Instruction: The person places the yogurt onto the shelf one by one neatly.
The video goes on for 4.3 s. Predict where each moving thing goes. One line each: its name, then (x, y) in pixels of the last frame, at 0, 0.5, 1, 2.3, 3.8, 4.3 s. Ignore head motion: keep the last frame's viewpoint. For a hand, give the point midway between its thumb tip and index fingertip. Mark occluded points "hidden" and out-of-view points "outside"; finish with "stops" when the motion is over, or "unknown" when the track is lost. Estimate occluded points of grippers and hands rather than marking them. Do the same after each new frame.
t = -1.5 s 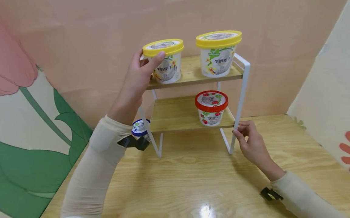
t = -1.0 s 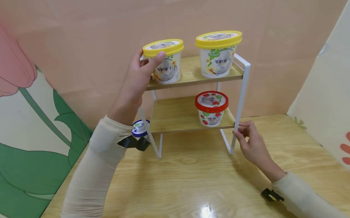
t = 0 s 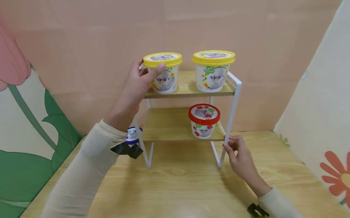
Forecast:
left hand: (162, 60) (158, 62) (149, 85) (151, 151) (136, 134) (138, 135)

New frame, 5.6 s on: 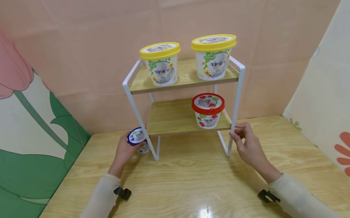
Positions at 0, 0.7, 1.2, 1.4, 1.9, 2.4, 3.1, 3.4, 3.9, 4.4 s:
yogurt tub with blue lid: (139, 140) (140, 147) (140, 149) (139, 151) (139, 157) (139, 160) (142, 162) stops
left hand: (146, 138) (145, 144) (143, 147) (143, 149) (141, 155) (141, 158) (144, 161) stops

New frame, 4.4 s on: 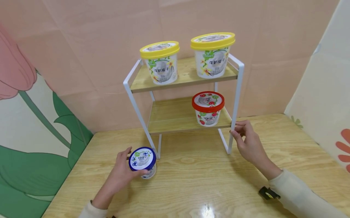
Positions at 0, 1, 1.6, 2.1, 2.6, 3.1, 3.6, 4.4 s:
yogurt tub with blue lid: (144, 162) (146, 163) (149, 164) (152, 164) (153, 166) (155, 165) (157, 166) (159, 166)
left hand: (145, 159) (147, 162) (150, 162) (153, 163) (155, 164) (157, 164) (159, 164) (161, 164)

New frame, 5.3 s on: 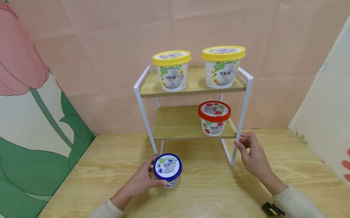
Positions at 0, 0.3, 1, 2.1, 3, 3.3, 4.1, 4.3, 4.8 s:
yogurt tub with blue lid: (168, 171) (168, 171) (168, 171) (169, 170) (168, 156) (167, 150) (168, 137) (169, 133) (172, 132)
left hand: (170, 168) (170, 169) (169, 170) (171, 168) (169, 152) (168, 146) (168, 132) (170, 130) (171, 128)

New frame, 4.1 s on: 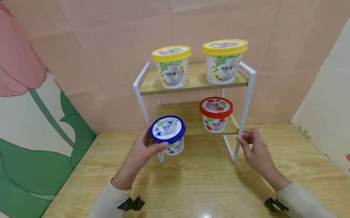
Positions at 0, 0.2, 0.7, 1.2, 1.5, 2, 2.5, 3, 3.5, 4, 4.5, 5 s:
yogurt tub with blue lid: (169, 135) (170, 131) (173, 130) (174, 126) (175, 123) (177, 119) (177, 117) stops
left hand: (169, 130) (171, 128) (172, 126) (172, 121) (174, 119) (176, 115) (176, 113) (175, 112) (171, 110) (175, 112) (173, 110) (171, 123)

